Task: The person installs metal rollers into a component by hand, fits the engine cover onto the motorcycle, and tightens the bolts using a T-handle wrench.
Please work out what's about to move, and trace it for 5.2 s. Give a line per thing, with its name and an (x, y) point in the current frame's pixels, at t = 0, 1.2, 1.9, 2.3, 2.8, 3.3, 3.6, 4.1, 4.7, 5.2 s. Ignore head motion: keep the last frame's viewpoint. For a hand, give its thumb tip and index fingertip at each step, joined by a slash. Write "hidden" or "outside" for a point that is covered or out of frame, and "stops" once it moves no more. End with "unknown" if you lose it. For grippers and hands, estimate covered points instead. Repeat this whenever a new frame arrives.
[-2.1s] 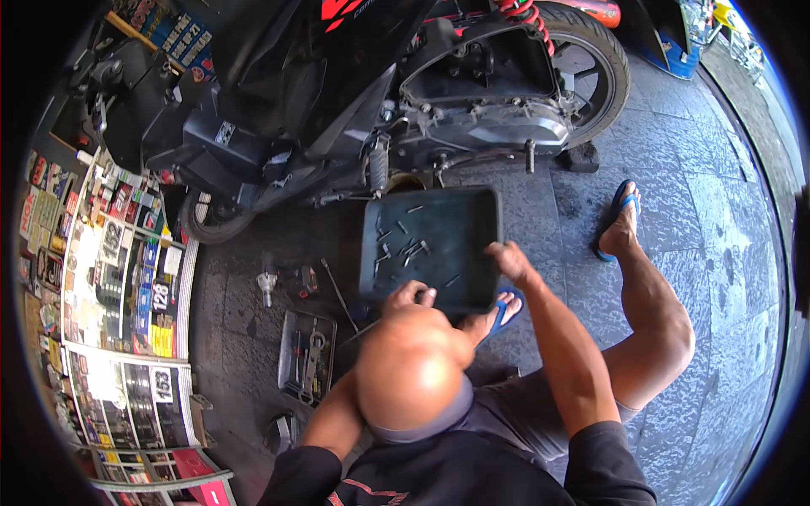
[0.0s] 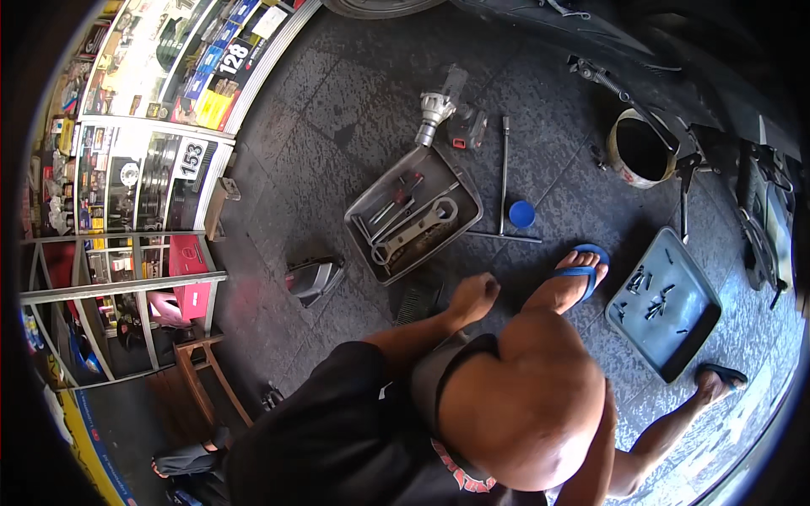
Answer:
silver T-handle wrench: hidden hidden hidden (315, 208) (350, 189) (469, 133) (647, 288) (655, 363) (660, 360) (657, 357)
left hand: (496, 283)/(493, 278) (374, 160)/(369, 162) (337, 182)/(349, 184) (314, 194)/(329, 189) (318, 145)/(322, 160) (503, 97)/(496, 134) (676, 243)/(668, 270) (665, 259)/(667, 249) (689, 275)/(692, 275) (700, 276)/(700, 281)
right hand: (578, 383)/(576, 387) (671, 422)/(674, 403) outside (644, 412)/(635, 400) (621, 361)/(608, 365) (605, 348)/(594, 345) (617, 352)/(625, 327) (623, 397)/(619, 387) (626, 404)/(620, 391) (612, 412)/(606, 401)

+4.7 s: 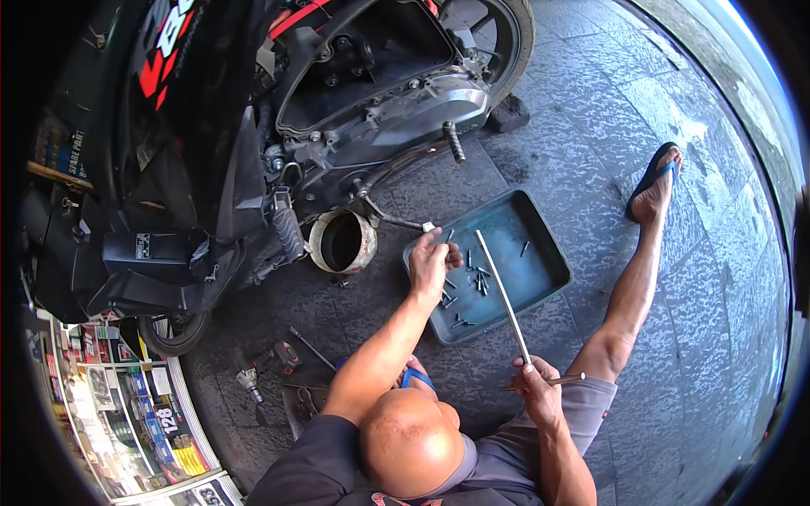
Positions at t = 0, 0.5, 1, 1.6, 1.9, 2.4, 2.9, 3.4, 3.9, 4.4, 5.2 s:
silver T-handle wrench: (508, 307) (488, 321) (482, 307) (459, 243) (458, 236) (452, 235) (447, 229) (447, 233) (450, 230) stops
dark metal bolt: (449, 235) (434, 235) (432, 221) hidden hidden hidden hidden hidden hidden hidden hidden
left hand: (445, 244)/(448, 239) (435, 242)/(441, 243) (433, 229)/(439, 230) (413, 168)/(421, 167) (416, 178)/(427, 176) (483, 259)/(491, 288) (471, 246)/(476, 271) (474, 258)/(478, 275) (467, 239)/(470, 257) (456, 226)/(461, 240) (458, 219)/(468, 233)
right hand: (528, 364)/(515, 363) (519, 387)/(510, 385) (512, 370)/(513, 363) (485, 307)/(480, 304) (481, 287)/(478, 283) (469, 325)/(451, 319) (483, 303)/(497, 278) (481, 302)/(473, 298) (448, 361)/(458, 359) (456, 361)/(454, 350) (487, 317)/(496, 300)

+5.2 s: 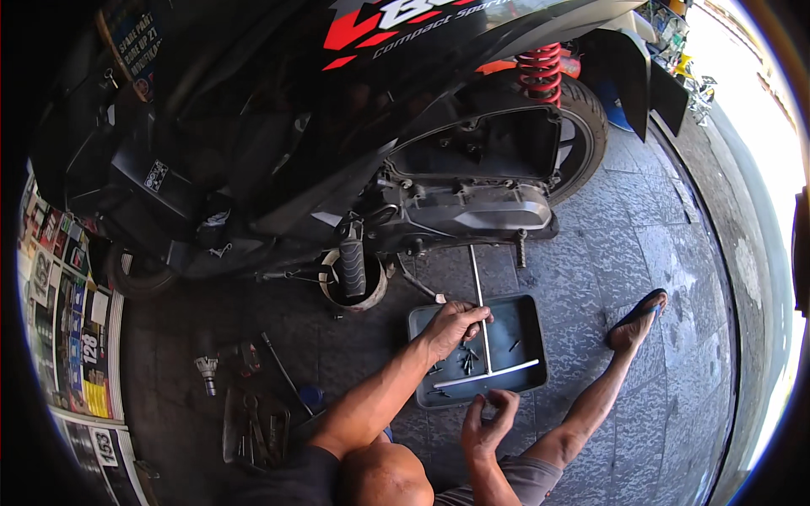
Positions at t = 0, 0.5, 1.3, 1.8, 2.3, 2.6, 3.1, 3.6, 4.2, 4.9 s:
silver T-handle wrench: (481, 311) (483, 312) (479, 307) (481, 309) (505, 328) (525, 390) (503, 395) (527, 376) (560, 309) (558, 303)
dark metal bolt: hidden hidden hidden hidden hidden (465, 336) (483, 311) (516, 288) (556, 234) hidden
left hand: (487, 307)/(490, 321) (485, 304)/(490, 317) (484, 298)/(487, 314) (420, 315)/(461, 329) (436, 314)/(441, 320) (467, 341)/(457, 342) (483, 312)/(485, 320) (518, 293)/(518, 304) (543, 246)/(544, 241) (569, 321)/(563, 342)
right hand: (482, 396)/(495, 384) (516, 348)/(483, 341) (476, 376)/(498, 337) (469, 373)/(495, 349) (515, 391)/(525, 387) (526, 443)/(529, 447) (514, 449)/(516, 451) (526, 436)/(527, 435) (568, 357)/(571, 359) (561, 356)/(537, 359)

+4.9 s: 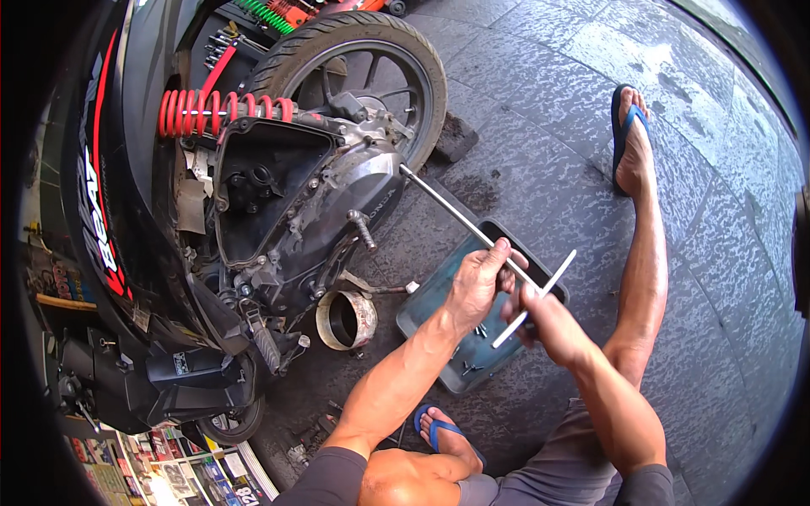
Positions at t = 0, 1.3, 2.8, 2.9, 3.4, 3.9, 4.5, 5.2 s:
silver T-handle wrench: (475, 231) (466, 227) (461, 220) (461, 220) (457, 222) (439, 209) (440, 212) (528, 324)
left hand: (505, 239)/(523, 263) (491, 227)/(499, 249) (477, 218)/(482, 229) (478, 217)/(480, 231) (474, 214)/(478, 232) (577, 241)/(537, 173) (486, 230)/(489, 232) (457, 265)/(461, 271)
right hand: (516, 290)/(502, 305) (494, 421)/(503, 413) (548, 312)/(551, 299) (547, 308)/(553, 287) (487, 279)/(507, 234) (480, 244)/(493, 220) (494, 260)/(490, 249) (570, 381)/(564, 361)

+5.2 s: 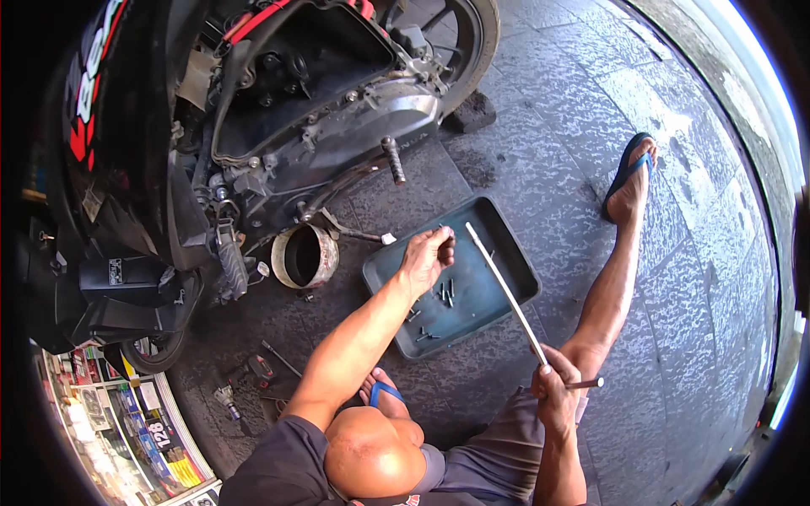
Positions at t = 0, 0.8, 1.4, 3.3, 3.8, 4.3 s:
silver T-handle wrench: (511, 304) (523, 276) (518, 165) (495, 158) (492, 147) (489, 156)
dark metal bolt: (447, 233) (459, 181) (426, 79) hidden hidden hidden
left hand: (446, 230)/(448, 237) (462, 183)/(470, 194) (465, 107)/(468, 104) (530, 165)/(528, 183) (522, 152)/(519, 165) (513, 160)/(511, 174)
right hand: (543, 365)/(535, 346) (564, 351)/(562, 330) (572, 234)/(564, 216) (594, 459)/(587, 452) outside (580, 328)/(596, 295)

